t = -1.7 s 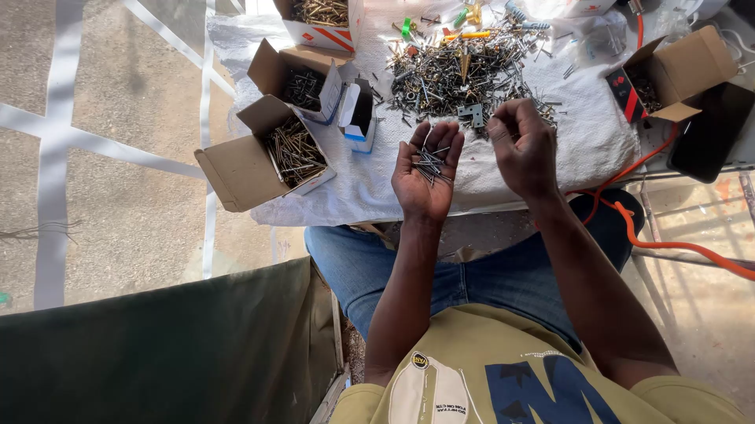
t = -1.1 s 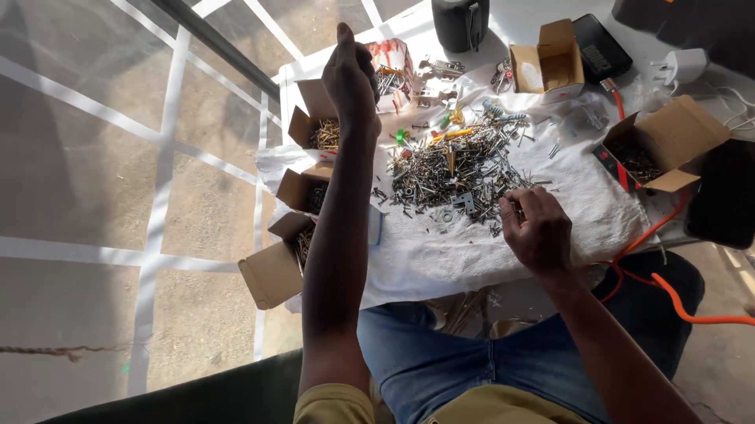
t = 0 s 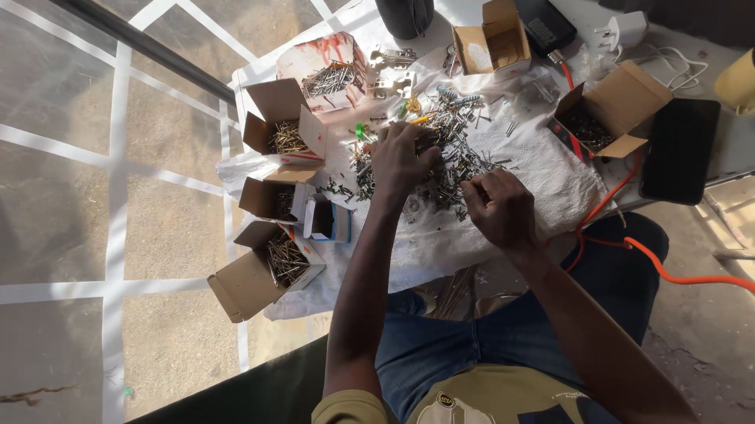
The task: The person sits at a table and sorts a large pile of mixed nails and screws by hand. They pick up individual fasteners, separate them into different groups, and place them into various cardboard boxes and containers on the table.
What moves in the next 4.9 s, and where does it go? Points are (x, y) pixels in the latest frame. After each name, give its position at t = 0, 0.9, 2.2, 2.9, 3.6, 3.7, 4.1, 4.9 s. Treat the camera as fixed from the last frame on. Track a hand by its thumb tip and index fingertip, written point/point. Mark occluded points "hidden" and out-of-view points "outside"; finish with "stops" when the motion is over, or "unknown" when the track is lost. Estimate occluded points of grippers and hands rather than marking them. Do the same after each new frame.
short yellow pencil-like tool: (420, 120) (420, 120) (420, 120) (429, 175) (386, 181) (386, 181) (387, 179) (404, 184)
blue-grey wall plug: (446, 93) (446, 93) (446, 93) (446, 93) (446, 93) (446, 93) (464, 109) (448, 118)
pile of mixed nails and screws: (439, 155) (418, 163) (433, 159) (430, 153) (438, 159) stops
left hand: (439, 153)/(423, 133) (370, 190)/(373, 181) (418, 146)/(411, 136) (421, 200)/(421, 195) (388, 200)/(384, 199) stops
right hand: (463, 181)/(473, 187) (458, 185)/(468, 193) (457, 186)/(468, 196) (457, 188)/(467, 195) (453, 110)/(446, 99) (456, 118)/(454, 102) (458, 121)/(460, 114) (441, 118)/(436, 124)

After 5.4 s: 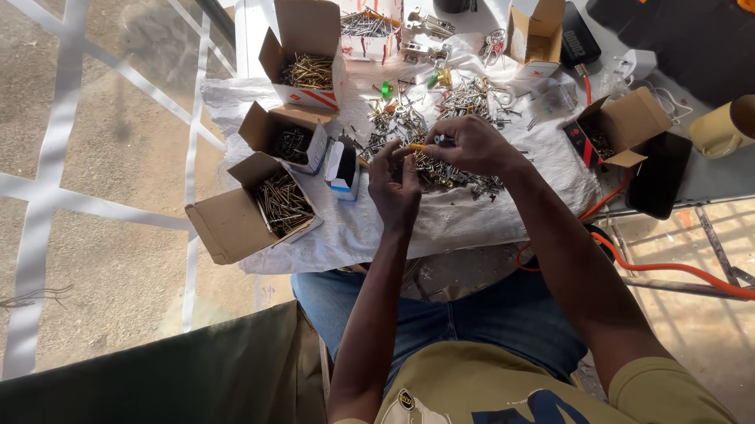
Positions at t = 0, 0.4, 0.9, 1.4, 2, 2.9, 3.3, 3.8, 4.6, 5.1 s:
short yellow pencil-like tool: (419, 147) (450, 74) (441, 76) (457, 144) (447, 145) (496, 185) (668, 132) outside outside hidden
blue-grey wall plug: (444, 141) hidden hidden hidden hidden (502, 197) hidden hidden hidden hidden
orange and black toolbox: (684, 41) (684, 41) (684, 41) (684, 41) (684, 41) (684, 41) (684, 41) outside outside outside
left hand: (410, 155)/(400, 141) (410, 158)/(399, 145) (398, 159)/(395, 152) (432, 161)/(421, 134) (368, 195)/(335, 194) (360, 199)/(319, 197) (442, 182)/(424, 173) (449, 182)/(443, 171) (452, 179)/(456, 176) (457, 180)/(460, 178)
right hand: (425, 151)/(428, 151) (434, 78)/(442, 80) (433, 81)/(436, 72) (442, 146)/(441, 138) (441, 148)/(439, 139) (502, 154)/(478, 172) (626, 277)/(624, 287) outside outside outside

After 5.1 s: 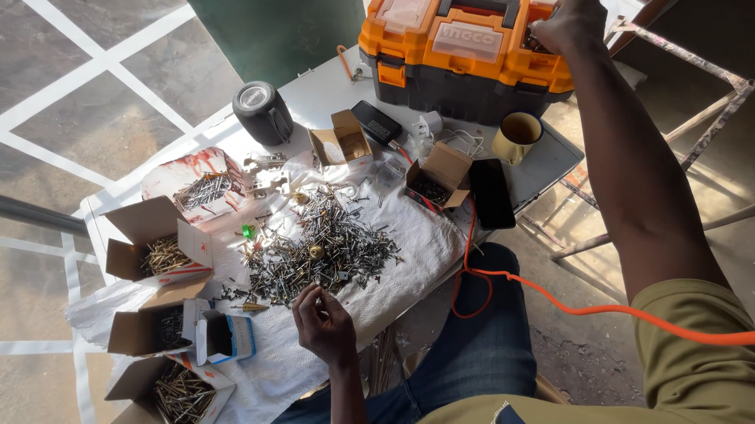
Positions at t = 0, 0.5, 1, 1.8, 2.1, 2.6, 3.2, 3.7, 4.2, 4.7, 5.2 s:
flat grey L-shaped bracket: hidden hidden hidden hidden hidden hidden (351, 237) (364, 231) (377, 225) (389, 219) (389, 219)
round brass knob: (316, 251) (316, 251) (316, 251) (302, 254) (319, 232) (326, 227) (326, 227) (326, 227) (334, 216) (329, 232) (323, 249)
round brass knob: (301, 198) (301, 198) (301, 198) (301, 198) (301, 198) (301, 198) (301, 198) (301, 198) (301, 198) (293, 193) (324, 234)
orange and black toolbox: (467, 57) (455, 137) stops
left hand: (320, 292)/(321, 290) (312, 292)/(311, 288) (320, 285)/(319, 279) (266, 306)/(268, 301) (269, 305)/(271, 299) (279, 299)/(280, 298) (301, 299)/(292, 290) (286, 304)/(284, 298) stops
right hand: (529, 27)/(553, 18) (565, 194)/(568, 209) (369, 315)/(381, 316) (302, 262)/(298, 249) (318, 240)/(320, 225) (307, 263)/(306, 257) (359, 240)/(364, 241) (342, 221)/(343, 209) (340, 205)/(339, 210) (285, 206)/(288, 189) (316, 228)/(318, 225)

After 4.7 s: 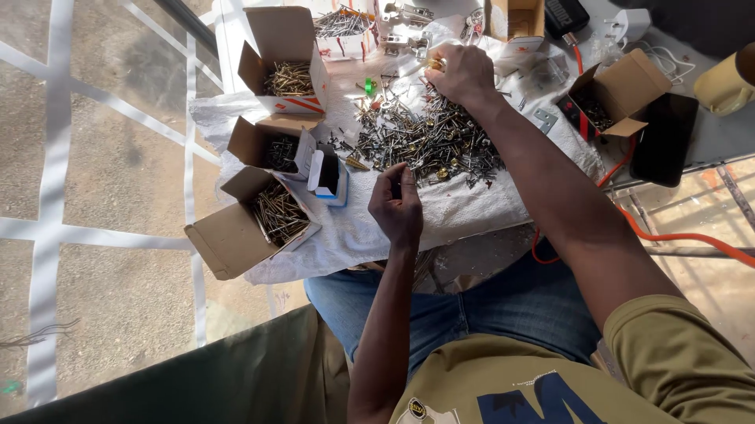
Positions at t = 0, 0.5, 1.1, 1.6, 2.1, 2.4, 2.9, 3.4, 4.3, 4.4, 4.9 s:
round brass knob: (483, 109) (473, 124) (445, 216) (431, 216) (387, 195) (382, 196) (379, 199) (377, 202) hidden hidden hidden
round brass knob: (435, 62) (469, 112) (456, 214) (445, 216) hidden hidden hidden hidden hidden hidden hidden
brass cone-shaped step bit: (356, 164) (356, 164) (356, 164) (356, 164) (356, 164) (356, 164) (356, 164) (354, 160) (390, 191) (393, 189) (400, 204)
left hand: (406, 170)/(406, 165) (404, 168)/(404, 163) (423, 197)/(439, 176) (416, 200)/(433, 190) (358, 190)/(396, 185) (357, 192)/(391, 185) (356, 194)/(387, 188) (359, 194)/(386, 195) (375, 190)/(392, 182) (376, 188)/(395, 184) (385, 189)/(393, 193)
right hand: (423, 73)/(432, 56) (471, 100)/(471, 98) (487, 216)/(430, 191) (505, 190)/(495, 186) (443, 174)/(447, 159) (465, 157)/(469, 152) (459, 130)/(460, 124) (350, 170)/(355, 157) (392, 198)/(393, 191) (395, 194)/(398, 189) (449, 152)/(457, 139)

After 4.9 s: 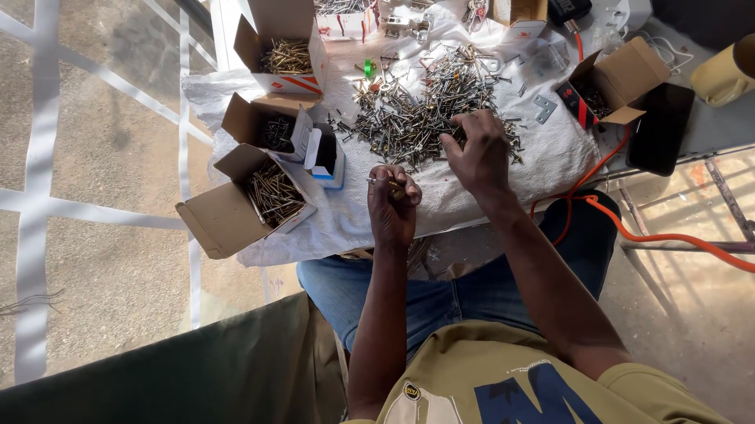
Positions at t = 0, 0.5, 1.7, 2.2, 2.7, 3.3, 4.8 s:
flat grey L-shaped bracket: (544, 108) (544, 108) (544, 108) (544, 110) (435, 152) (385, 174) (389, 177)
left hand: (381, 171)/(389, 176) (380, 167)/(393, 176) (388, 168)/(398, 173) (385, 166)/(398, 174) (375, 167)/(394, 155) (369, 171)/(390, 163) (369, 167)/(392, 171)
right hand: (445, 137)/(454, 123) (385, 90)/(389, 77) (535, 110)/(559, 90) (544, 119)/(555, 107) (438, 148)/(441, 148) (428, 120)/(447, 97) (470, 101)/(469, 92)

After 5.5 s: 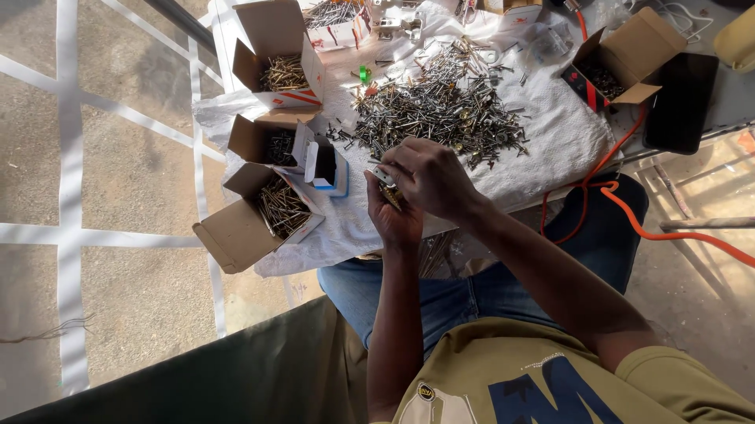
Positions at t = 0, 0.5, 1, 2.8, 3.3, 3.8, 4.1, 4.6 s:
flat grey L-shaped bracket: (383, 178) (398, 179) (416, 180) hidden hidden hidden hidden hidden
brass cone-shaped step bit: (390, 198) (384, 200) (421, 199) hidden hidden hidden hidden hidden
left hand: (364, 174)/(386, 168) (367, 183)/(383, 178) (401, 168)/(416, 173) outside (538, 79)/(536, 76) (427, 159)/(425, 160) (419, 166)/(421, 169) (420, 164)/(418, 169)
right hand: (384, 164)/(383, 163) (393, 203)/(385, 190) (748, 194)/(743, 208) unknown

